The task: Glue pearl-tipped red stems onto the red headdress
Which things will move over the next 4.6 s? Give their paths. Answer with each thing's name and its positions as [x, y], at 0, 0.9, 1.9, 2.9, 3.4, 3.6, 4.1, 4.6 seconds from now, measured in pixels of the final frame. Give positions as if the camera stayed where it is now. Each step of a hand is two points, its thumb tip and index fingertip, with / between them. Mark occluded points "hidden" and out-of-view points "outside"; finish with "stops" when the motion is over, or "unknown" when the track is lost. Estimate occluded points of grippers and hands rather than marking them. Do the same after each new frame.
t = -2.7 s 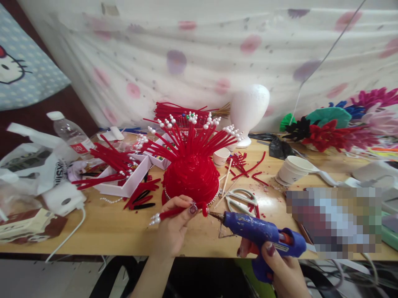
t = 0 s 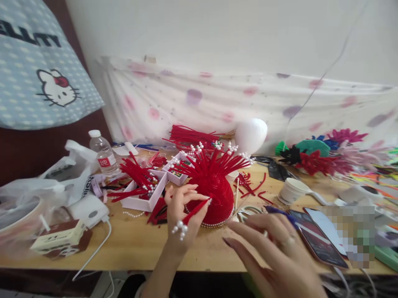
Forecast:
pearl-tipped red stem bunch: [192, 214] [266, 185] [239, 170] stops
left hand: [207, 202]/[199, 194] [250, 180]/[276, 164] [226, 205]/[235, 205] unknown
right hand: [238, 239]/[228, 224] [269, 185]/[258, 182] [239, 171]/[236, 169] [240, 173]/[237, 172] [238, 173]/[235, 171] [238, 174]/[236, 169] [237, 174]/[235, 174] [236, 173]/[233, 171]

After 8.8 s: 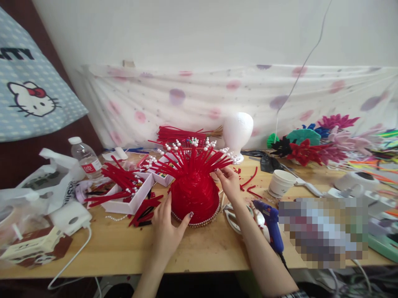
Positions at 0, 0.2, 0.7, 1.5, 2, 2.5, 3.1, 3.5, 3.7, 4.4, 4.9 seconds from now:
left hand: [187, 212]/[173, 194] [187, 212]/[172, 194] [186, 213]/[172, 193] [214, 194]/[211, 180] [210, 193]/[208, 180] stops
right hand: [216, 169]/[213, 169] [215, 169]/[213, 169] [217, 169]/[214, 171] [219, 170]/[219, 175] [217, 169]/[216, 171] [216, 170]/[212, 167] [213, 170]/[210, 171] stops

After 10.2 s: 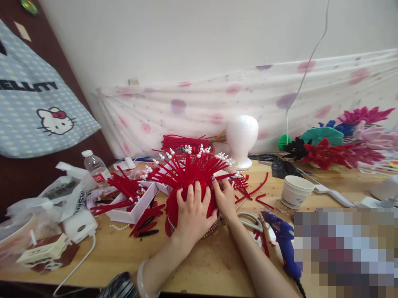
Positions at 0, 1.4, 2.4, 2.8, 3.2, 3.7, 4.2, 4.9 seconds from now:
left hand: [214, 207]/[208, 188] [213, 206]/[208, 189] [213, 207]/[208, 187] [213, 207]/[207, 188] [213, 206]/[208, 188] [212, 207]/[210, 188] [231, 171]/[239, 161] [230, 174]/[228, 173]

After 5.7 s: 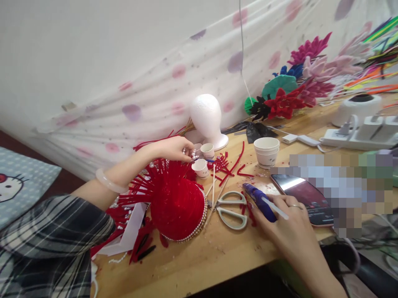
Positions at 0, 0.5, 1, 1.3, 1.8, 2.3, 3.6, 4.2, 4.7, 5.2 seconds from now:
blue hot glue gun: [261, 201] [210, 182] [201, 179] [199, 180] [201, 177] [200, 179] [199, 180] [191, 194] [192, 198] [223, 195]
pearl-tipped red stem bunch: [188, 162] [186, 164] [184, 165] [183, 165] [184, 164] [185, 164] [185, 164] [184, 164] [184, 164] [180, 164]
left hand: [191, 160]/[190, 161] [189, 159]/[188, 160] [189, 159]/[187, 159] [189, 160]/[188, 160] [190, 160]/[188, 160] [190, 160]/[188, 160] [190, 160]/[189, 160] [187, 159]/[187, 159] [187, 158]/[185, 158] [182, 159]/[181, 158]
right hand: [254, 204]/[259, 197] [200, 184]/[200, 187] [191, 179]/[189, 178] [190, 179]/[188, 179] [192, 177]/[190, 181] [189, 180]/[188, 178] [190, 181]/[192, 184] [192, 195]/[195, 196] [191, 199]/[194, 196] [213, 196]/[219, 197]

